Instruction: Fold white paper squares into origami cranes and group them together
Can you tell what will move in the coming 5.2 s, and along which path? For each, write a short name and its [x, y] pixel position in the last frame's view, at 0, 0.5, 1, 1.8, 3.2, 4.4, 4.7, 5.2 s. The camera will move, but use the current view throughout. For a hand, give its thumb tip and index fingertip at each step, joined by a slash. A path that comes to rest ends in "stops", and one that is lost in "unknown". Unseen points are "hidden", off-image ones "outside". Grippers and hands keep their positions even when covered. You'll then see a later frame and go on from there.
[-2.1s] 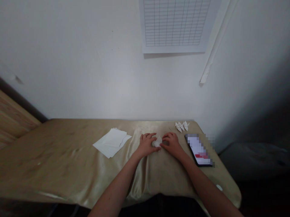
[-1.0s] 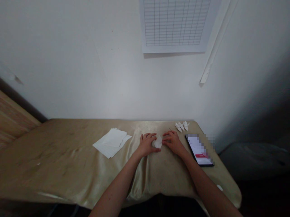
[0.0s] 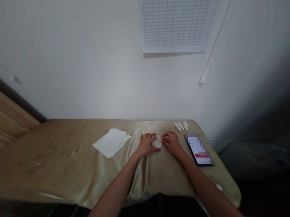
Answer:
left hand: [160, 151]/[159, 140] [158, 141]/[158, 140] [158, 140]/[159, 140] [157, 137]/[157, 137] [158, 139]/[158, 139] [156, 144]/[157, 142] stops

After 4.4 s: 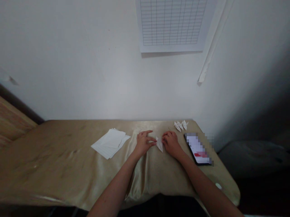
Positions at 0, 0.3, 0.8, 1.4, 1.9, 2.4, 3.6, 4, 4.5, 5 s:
partly folded white origami paper: [159, 144] [159, 144] [158, 143] [158, 144] [157, 143] [157, 144] [157, 139] stops
left hand: [155, 144]/[156, 141] [155, 144]/[156, 142] [156, 144]/[156, 143] [156, 144]/[155, 144] [155, 144]/[154, 140] [155, 145]/[153, 139] [157, 144]/[160, 138] [156, 142]/[160, 138] [156, 142]/[159, 137] [157, 142]/[158, 136]
right hand: [164, 141]/[161, 141] [163, 141]/[161, 142] [162, 142]/[161, 142] [159, 144]/[160, 142] [157, 147]/[160, 142] [159, 151]/[161, 141] [161, 144]/[160, 143] stops

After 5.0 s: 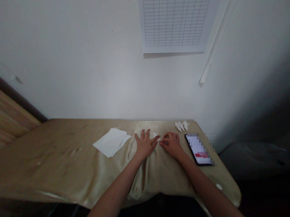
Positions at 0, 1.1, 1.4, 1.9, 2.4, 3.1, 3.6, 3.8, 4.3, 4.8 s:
left hand: [158, 141]/[159, 136] [158, 142]/[158, 135] [157, 141]/[155, 133] [155, 139]/[152, 131] [158, 144]/[159, 136] [158, 141]/[159, 135] [155, 137]/[154, 131] [155, 137]/[154, 131] [154, 140]/[154, 134] [159, 145]/[158, 136]

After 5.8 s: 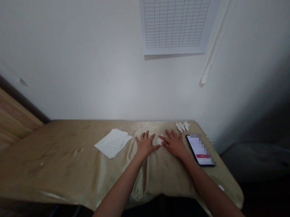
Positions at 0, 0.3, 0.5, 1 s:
right hand: [162, 143]/[160, 136] [162, 141]/[161, 134] [162, 140]/[162, 133] [168, 139]/[162, 130]

